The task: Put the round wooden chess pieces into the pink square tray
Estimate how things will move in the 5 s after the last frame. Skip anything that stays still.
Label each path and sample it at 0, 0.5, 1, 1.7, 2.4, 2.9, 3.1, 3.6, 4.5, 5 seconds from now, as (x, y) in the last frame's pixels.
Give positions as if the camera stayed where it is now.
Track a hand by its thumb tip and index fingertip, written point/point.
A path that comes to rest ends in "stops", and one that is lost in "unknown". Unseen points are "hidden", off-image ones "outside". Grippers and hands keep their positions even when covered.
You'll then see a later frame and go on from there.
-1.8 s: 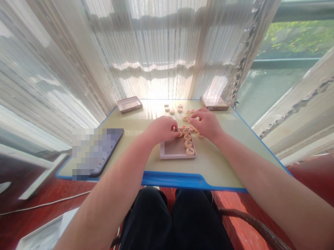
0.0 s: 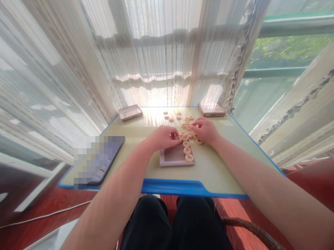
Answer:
round wooden chess piece: (178, 114) (178, 114) (180, 114) (177, 111) (185, 126) (181, 141) (182, 143) (181, 141) (175, 148) (178, 146)
left hand: (180, 142)/(177, 139) (166, 123)/(166, 122) (158, 120)/(158, 121) (159, 120)/(159, 121) (182, 134)/(180, 129) (184, 146)/(181, 138) (183, 146)/(182, 139) (181, 146)/(182, 139) (178, 151)/(173, 155) (179, 147)/(174, 148)
right hand: (190, 127)/(190, 128) (185, 126)/(180, 124) (180, 115)/(178, 116) (175, 112)/(177, 110) (187, 127)/(188, 123) (185, 143)/(185, 141) (187, 142)/(187, 141) (186, 145)/(182, 139) (192, 140)/(190, 141) (191, 141)/(189, 142)

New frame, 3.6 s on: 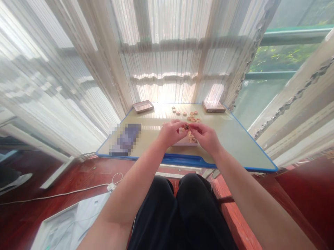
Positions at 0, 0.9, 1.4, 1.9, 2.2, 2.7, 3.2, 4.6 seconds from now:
round wooden chess piece: (187, 127) (182, 134) (184, 133) (183, 133) (185, 133) (185, 132) (184, 133) hidden
round wooden chess piece: hidden hidden hidden hidden hidden hidden (202, 126) (188, 128)
left hand: (187, 131)/(187, 126) (184, 137)/(179, 140) (185, 134)/(180, 136) (183, 133)/(181, 134) (183, 133)/(183, 135) (184, 133)/(183, 134) (182, 126)/(180, 130) (189, 128)/(188, 130)
right hand: (191, 130)/(188, 126) (195, 128)/(193, 130) (195, 129)/(193, 131) (195, 129)/(193, 132) (194, 129)/(193, 132) (194, 128)/(193, 133) (204, 126)/(199, 126) (188, 131)/(185, 128)

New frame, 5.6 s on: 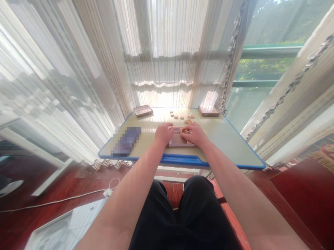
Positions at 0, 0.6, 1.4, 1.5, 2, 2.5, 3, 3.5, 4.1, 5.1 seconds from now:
round wooden chess piece: hidden hidden hidden hidden (197, 130) (182, 130) (183, 128) (184, 130) (176, 139) (180, 139)
left hand: (172, 127)/(173, 125) (171, 127)/(174, 127) (170, 128)/(169, 121) (169, 128)/(165, 118) (169, 128)/(168, 123) (183, 129)/(183, 131) (184, 129)/(183, 124) (185, 131)/(185, 128) (178, 138)/(175, 137) (181, 140)/(177, 139)
right hand: (182, 134)/(182, 131) (182, 134)/(181, 131) (193, 127)/(190, 122) (197, 130)/(192, 125) (197, 132)/(196, 131) (182, 135)/(182, 135) (186, 130)/(183, 127) (186, 130)/(184, 128) (193, 128)/(190, 127) (193, 133)/(192, 131)

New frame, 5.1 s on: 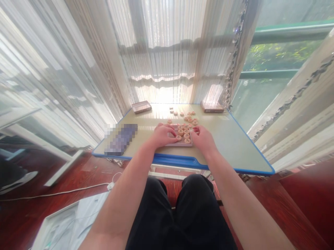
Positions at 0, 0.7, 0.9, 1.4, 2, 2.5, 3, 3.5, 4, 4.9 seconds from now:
round wooden chess piece: hidden hidden hidden hidden hidden hidden (197, 130) (198, 127) (180, 135) (180, 135)
left hand: (179, 139)/(176, 138) (180, 138)/(177, 138) (180, 138)/(177, 138) (180, 138)/(176, 137) (179, 136)/(176, 136) (174, 127)/(172, 131) (170, 122)/(169, 129) (169, 123)/(168, 129) (179, 134)/(179, 134) (181, 137)/(179, 135)
right hand: (192, 132)/(192, 129) (190, 132)/(191, 131) (192, 128)/(190, 131) (194, 125)/(191, 133) (197, 127)/(196, 128) (198, 130)/(198, 130) (197, 130)/(197, 122) (198, 128)/(199, 124) (182, 137)/(181, 136) (182, 136)/(181, 136)

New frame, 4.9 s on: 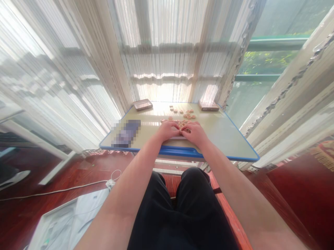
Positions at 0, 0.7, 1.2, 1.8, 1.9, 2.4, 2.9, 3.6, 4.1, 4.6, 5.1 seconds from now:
round wooden chess piece: hidden hidden hidden hidden hidden hidden hidden (195, 113) (188, 117) (182, 123) (181, 122)
left hand: (181, 131)/(180, 130) (179, 129)/(181, 127) (179, 129)/(180, 127) (177, 127)/(178, 122) (177, 128)/(178, 122) (173, 124)/(175, 122) (175, 119)/(178, 120) (159, 120)/(163, 118) (179, 121)/(174, 116) (181, 125)/(180, 122) (181, 126)/(181, 121)
right hand: (183, 131)/(181, 131) (182, 130)/(181, 122) (182, 130)/(181, 125) (182, 127)/(183, 120) (183, 127)/(183, 120) (193, 117)/(189, 114) (191, 116)/(189, 118) (194, 113)/(197, 111) (188, 115)/(190, 114) (183, 121)/(185, 122) (184, 121)/(185, 122)

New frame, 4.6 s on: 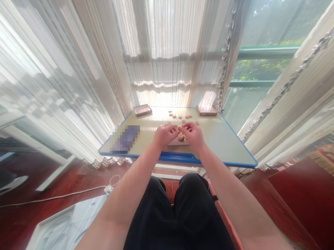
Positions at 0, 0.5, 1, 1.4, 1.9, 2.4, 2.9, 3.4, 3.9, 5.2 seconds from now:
round wooden chess piece: (180, 128) (180, 128) (170, 137) (170, 139) (171, 139) (174, 140) (177, 140) (180, 140) stops
left hand: (180, 131)/(179, 128) (179, 132)/(180, 127) (174, 139)/(174, 138) (172, 139)/(173, 139) (173, 139)/(174, 140) (171, 138)/(171, 141) (175, 139)/(174, 142) (177, 140)/(177, 142) (178, 139)/(178, 141) (179, 135)/(179, 135)
right hand: (181, 127)/(183, 128) (182, 127)/(183, 128) (189, 128)/(188, 127) stops

